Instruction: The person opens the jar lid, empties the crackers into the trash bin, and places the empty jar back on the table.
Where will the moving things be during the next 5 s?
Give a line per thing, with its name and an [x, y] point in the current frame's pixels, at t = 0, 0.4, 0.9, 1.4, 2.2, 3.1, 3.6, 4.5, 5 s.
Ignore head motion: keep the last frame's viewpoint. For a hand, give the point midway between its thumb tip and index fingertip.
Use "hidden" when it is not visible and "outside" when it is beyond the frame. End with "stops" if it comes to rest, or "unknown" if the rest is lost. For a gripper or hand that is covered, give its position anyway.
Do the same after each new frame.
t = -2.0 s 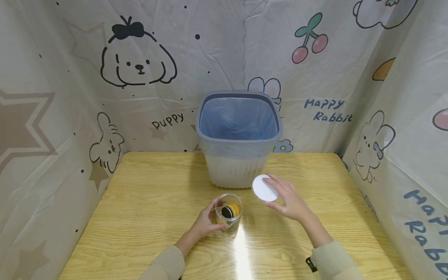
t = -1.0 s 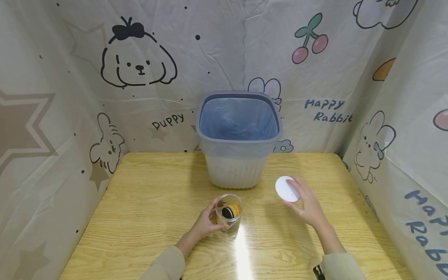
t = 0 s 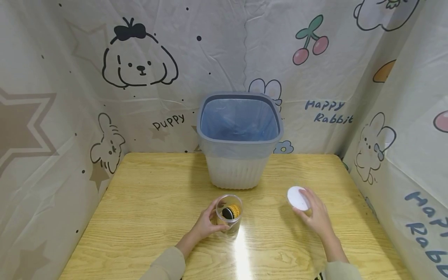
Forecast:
white round jar lid: [299, 198] [298, 202] [298, 206] [298, 209] [297, 212] stops

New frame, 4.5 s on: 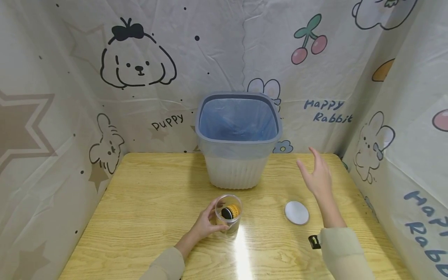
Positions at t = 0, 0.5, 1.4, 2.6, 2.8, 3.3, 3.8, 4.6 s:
right hand: [302, 153] [298, 137] unknown

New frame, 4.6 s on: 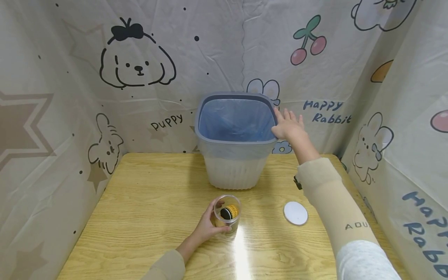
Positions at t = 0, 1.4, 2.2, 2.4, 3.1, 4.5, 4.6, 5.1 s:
clear plastic jar: [227, 214] [223, 216] [210, 205] [206, 201] [190, 180] [176, 138] [175, 135] [176, 121]
yellow and dark crackers: [228, 212] [225, 214] [211, 203] [207, 200] [191, 182] [175, 142] [175, 139] [176, 126]
left hand: [226, 210] [223, 211] [209, 200] [205, 197] [191, 179] [176, 135] [177, 132] [178, 119]

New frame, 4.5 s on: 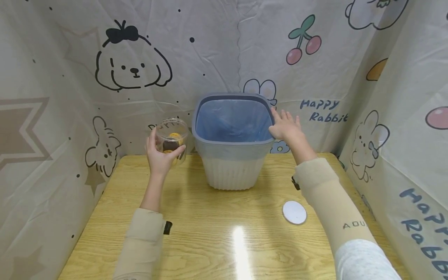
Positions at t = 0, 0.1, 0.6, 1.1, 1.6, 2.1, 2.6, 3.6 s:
clear plastic jar: [172, 139] [172, 137] [173, 122] [176, 110] [182, 102] [191, 97] [198, 96] [209, 100]
yellow and dark crackers: [172, 143] [172, 141] [172, 127] [173, 116] [178, 108] [185, 103] [193, 100] [205, 101]
left hand: [172, 136] [173, 134] [174, 121] [176, 109] [184, 101] [193, 98] [202, 98] [215, 102]

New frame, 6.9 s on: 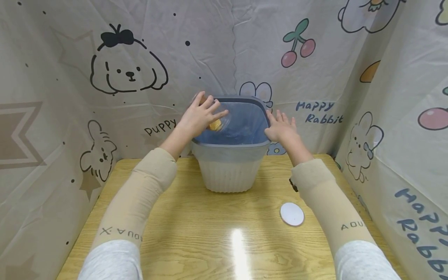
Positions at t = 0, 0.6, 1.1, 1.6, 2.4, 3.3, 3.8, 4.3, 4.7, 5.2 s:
clear plastic jar: [212, 115] [210, 114] [211, 114] [210, 113] [208, 113] [204, 114] [203, 121] [201, 131] [201, 142] [201, 155]
left hand: [218, 118] [214, 112] [214, 112] [215, 110] [213, 112] [209, 116] [208, 120] [203, 131] [200, 143] [200, 157]

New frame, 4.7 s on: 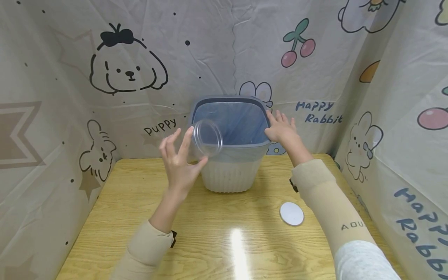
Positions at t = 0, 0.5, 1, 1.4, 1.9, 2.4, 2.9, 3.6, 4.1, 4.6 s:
clear plastic jar: [201, 142] [201, 155] [207, 165] [214, 172] [225, 184] [230, 193] [231, 203] [231, 210] [231, 213] [233, 216]
left hand: [201, 142] [200, 156] [206, 165] [213, 172] [224, 183] [229, 192] [230, 201] [230, 207] [230, 209] [232, 211]

